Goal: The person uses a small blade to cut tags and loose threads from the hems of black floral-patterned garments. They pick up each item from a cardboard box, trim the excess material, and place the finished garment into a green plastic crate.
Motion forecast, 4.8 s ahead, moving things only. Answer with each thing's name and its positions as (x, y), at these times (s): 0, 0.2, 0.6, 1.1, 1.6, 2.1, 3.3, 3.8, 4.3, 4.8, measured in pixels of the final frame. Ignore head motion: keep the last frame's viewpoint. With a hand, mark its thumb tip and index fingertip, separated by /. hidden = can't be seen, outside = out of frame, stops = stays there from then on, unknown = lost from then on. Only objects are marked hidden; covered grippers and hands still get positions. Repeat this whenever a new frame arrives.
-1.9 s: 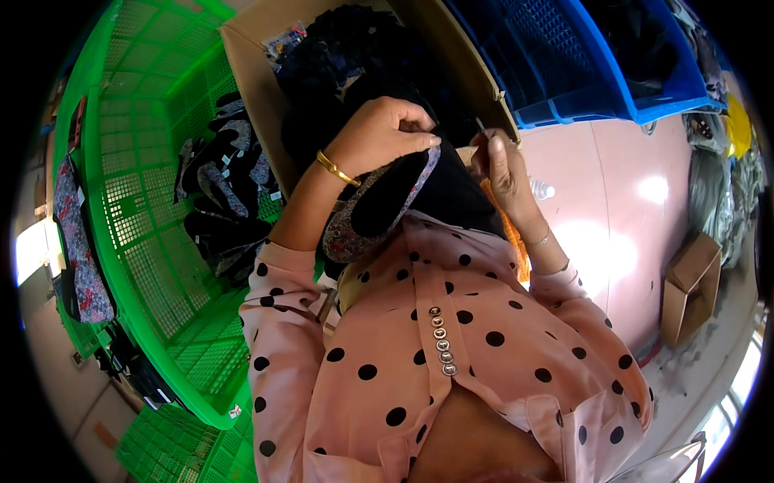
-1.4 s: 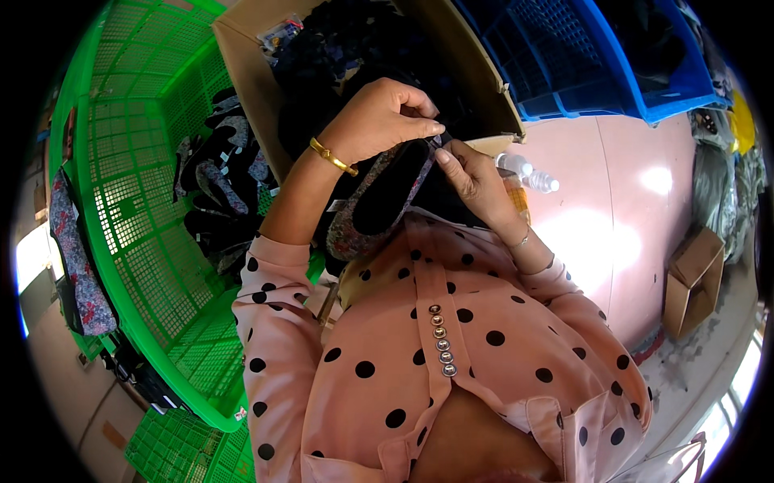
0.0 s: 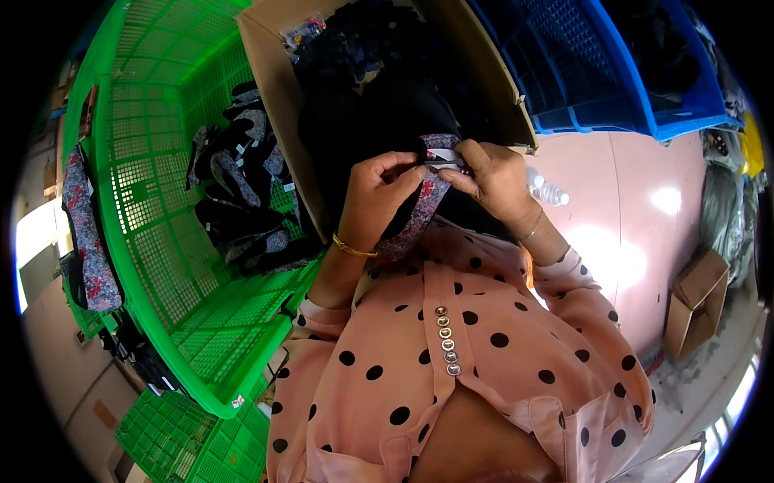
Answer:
small metal thread snips: (445, 161) (446, 161) (482, 131) (443, 204) (419, 200) (393, 155) (454, 124) (446, 119) (442, 136) (430, 137)
black floral-lined fabric piece: (414, 208) (417, 205) (434, 220) (423, 245) (409, 238) (388, 212) (412, 179) (413, 173) stops
left hand: (423, 171)/(422, 161) (426, 173)/(426, 161) (430, 203)/(430, 196) (401, 222)/(411, 207) (409, 287)/(424, 239) (373, 174)/(363, 170) (376, 159)/(370, 156) (404, 139)/(405, 130) (401, 127)/(395, 121) (400, 137)/(403, 127)
right hand: (440, 176)/(463, 156) (441, 175)/(465, 158) (473, 142)/(478, 150) (440, 254)/(420, 238) (427, 248)/(407, 227) (394, 170)/(406, 160) (433, 130)/(439, 128) (428, 129)/(434, 131) (438, 151)/(464, 141) (431, 150)/(463, 145)

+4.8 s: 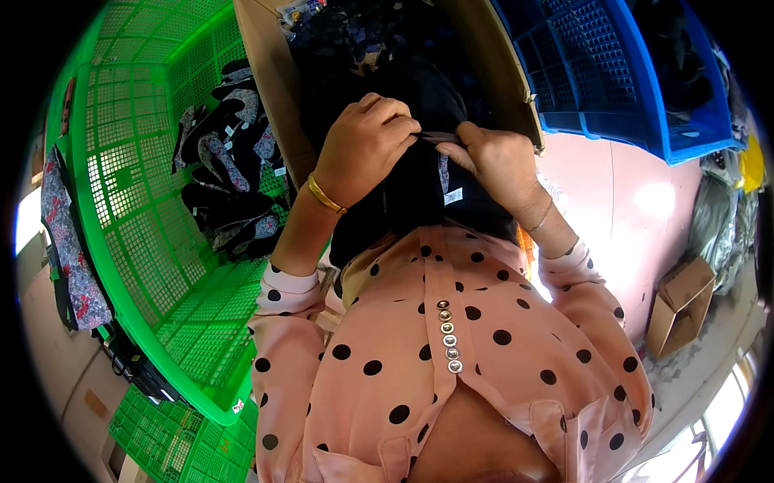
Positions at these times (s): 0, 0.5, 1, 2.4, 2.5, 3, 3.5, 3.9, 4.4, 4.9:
small metal thread snips: (440, 138) (461, 118) (448, 111) (528, 112) (493, 137) (423, 162) (505, 111) (527, 114) (419, 172) (414, 165)
black floral-lined fabric piece: (417, 175) (415, 173) (417, 173) (335, 142) (331, 142) (327, 139) (333, 139) (333, 143) (312, 162) (309, 154)
left hand: (410, 137)/(414, 126) (403, 137)/(403, 126) (416, 131)/(412, 121) (258, 142)/(275, 113) (250, 145)/(268, 116) (251, 146)/(267, 114) (252, 149)/(268, 116) (257, 151)/(273, 116) (241, 178)/(245, 139) (241, 186)/(233, 146)
right hand: (441, 152)/(474, 149) (455, 126)/(472, 133) (429, 119)/(437, 120) (498, 116)/(488, 126) (481, 146)/(474, 143) (425, 177)/(430, 173) (524, 115)/(476, 135) (488, 129)/(487, 145) (423, 192)/(434, 176) (417, 185)/(436, 176)

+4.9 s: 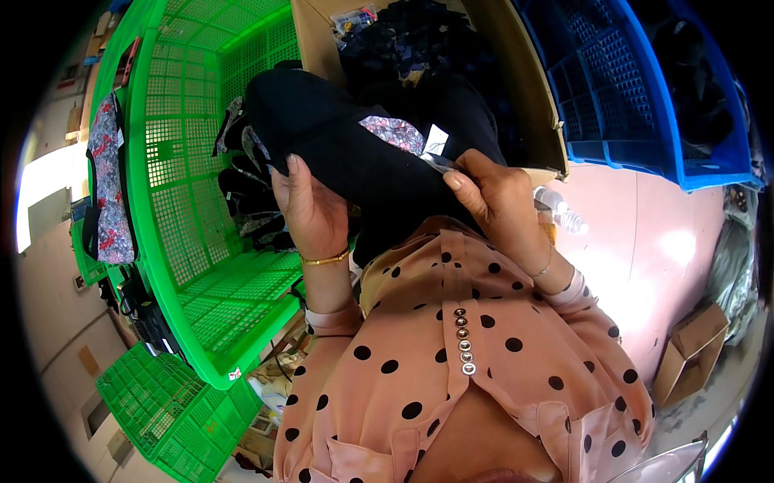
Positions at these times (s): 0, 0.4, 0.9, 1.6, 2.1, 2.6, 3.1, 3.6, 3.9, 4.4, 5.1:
small metal thread snips: (441, 164) (441, 163) (479, 157) (457, 176) (486, 150) (446, 188) (467, 150) (483, 140) (492, 142) (487, 132) (486, 144)
black floral-lined fabric piece: (351, 142) (351, 144) (350, 142) (350, 144) (352, 142) (378, 152) (342, 170) (328, 257) (355, 280) hidden hidden
left hand: (287, 159)/(285, 125) (288, 161)/(284, 125) (278, 156)/(288, 127) (273, 155)/(285, 126) (273, 158)/(285, 123) (314, 138)/(331, 123) (292, 156)/(298, 144) (324, 252)/(312, 248) (359, 291)/(352, 284) (353, 244)/(353, 240) (346, 189)/(333, 190)
right hand: (443, 180)/(461, 178) (436, 180)/(465, 175) (478, 168)/(479, 173) (458, 189)/(473, 187) (484, 168)/(483, 184) (446, 183)/(448, 167) (451, 151)/(457, 156) (469, 142)/(471, 164) (496, 124)/(481, 153) (494, 129)/(474, 145) (478, 145)/(475, 163)

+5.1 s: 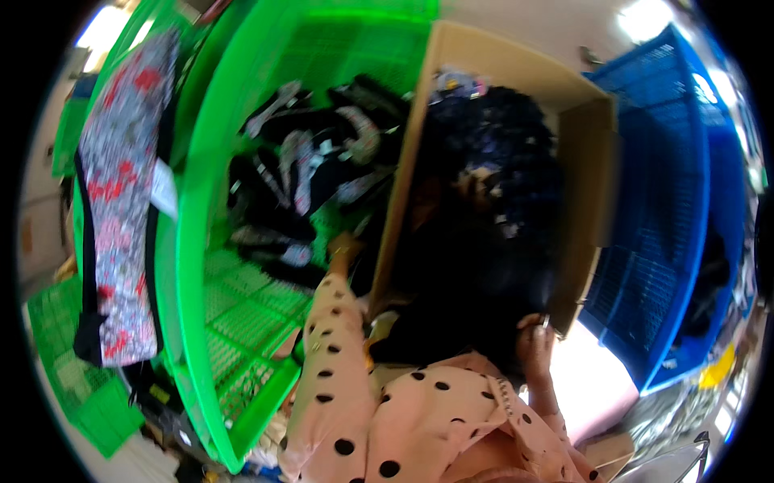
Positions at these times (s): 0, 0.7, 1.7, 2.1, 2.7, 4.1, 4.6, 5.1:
small metal thread snips: (543, 322) (560, 331) (535, 370) (524, 369) (531, 363) (614, 353) (559, 342) (547, 338)
black floral-lined fabric piece: (360, 235) (494, 335) (486, 376) (486, 381) (477, 364) (517, 373) (500, 352) (504, 362)
left hand: (362, 244)/(346, 236) (476, 360)/(487, 351) (514, 365)/(514, 357) (517, 353)/(514, 352) (513, 339)/(515, 326) (534, 364)/(539, 332) (518, 332)/(522, 302) (524, 346)/(526, 313)
right hand: (540, 326)/(523, 326) (551, 339)/(537, 328) (516, 375)/(522, 356) (519, 379)/(537, 371) (520, 373)/(523, 355) (599, 349)/(586, 355) (556, 353)/(559, 340) (538, 349)/(547, 342)

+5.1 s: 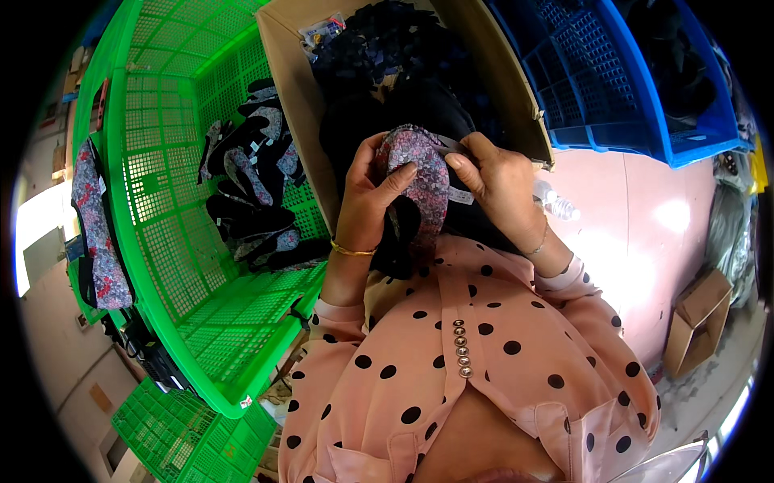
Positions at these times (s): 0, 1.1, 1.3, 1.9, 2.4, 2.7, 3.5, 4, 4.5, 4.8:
small metal thread snips: (452, 147) (452, 151) (422, 176) (441, 156) (531, 116) (519, 169) (458, 153) (480, 134) (479, 154) (460, 164)
black floral-lined fabric piece: (414, 196) (383, 190) (383, 193) (399, 205) (387, 156) (392, 187) (400, 188) (403, 182) (395, 181) (423, 204)
left hand: (414, 164)/(401, 136) (350, 171)/(353, 139) (348, 177)/(355, 137) (382, 204)/(380, 151) (321, 203)/(328, 185) (348, 221)/(339, 209) (447, 133)/(446, 133) (418, 106)/(410, 92) (434, 172)/(430, 160) (436, 175)/(436, 162)
right hand: (442, 161)/(466, 155) (439, 161)/(438, 160) (422, 187)/(421, 178) (431, 171)/(428, 163) (534, 113)/(512, 133) (521, 170)/(511, 183) (461, 159)/(478, 164) (479, 130)/(482, 155) (473, 167)/(483, 156) (455, 182)/(479, 163)

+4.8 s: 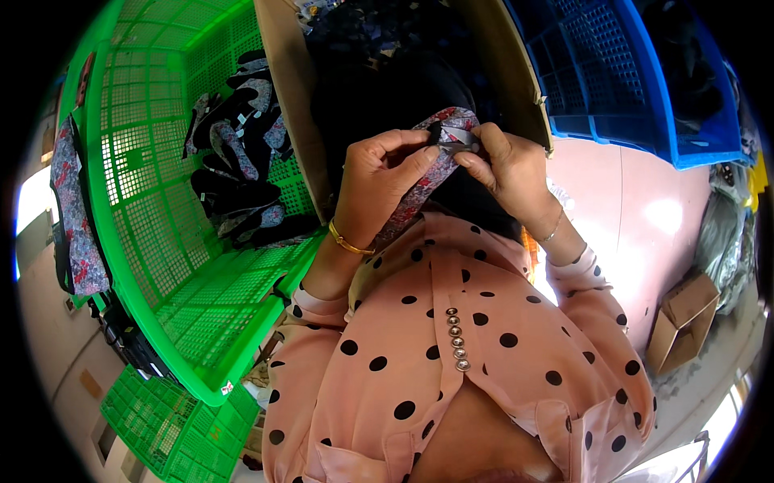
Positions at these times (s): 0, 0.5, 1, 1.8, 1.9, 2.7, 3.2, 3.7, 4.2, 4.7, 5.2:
small metal thread snips: (458, 141) (498, 133) (562, 120) (561, 200) (595, 158) (483, 182) (494, 177) (505, 148) (520, 131) (458, 190) (435, 194)
black floral-lined fabric piece: (417, 181) (428, 187) (451, 174) (469, 204) (468, 203) (452, 214) (455, 211) (462, 188) (465, 219) (429, 232) (419, 233)
left hand: (433, 151)/(433, 137) (441, 167)/(442, 150) (453, 186)/(454, 163) (454, 216)/(453, 200) (452, 211)/(450, 191) (450, 189)/(449, 164) (453, 190)/(456, 171) (441, 189)/(439, 170) (449, 211)/(455, 188) (410, 221)/(422, 188) (425, 281)/(438, 233)
right hand: (452, 160)/(478, 142) (475, 160)/(485, 141) (531, 124)/(530, 130) (535, 180)/(541, 167) (559, 159)/(566, 154) (471, 211)/(515, 178) (485, 197)/(519, 179) (523, 147)/(533, 140) (524, 134)/(518, 122) (449, 239)/(432, 223) (442, 247)/(427, 216)

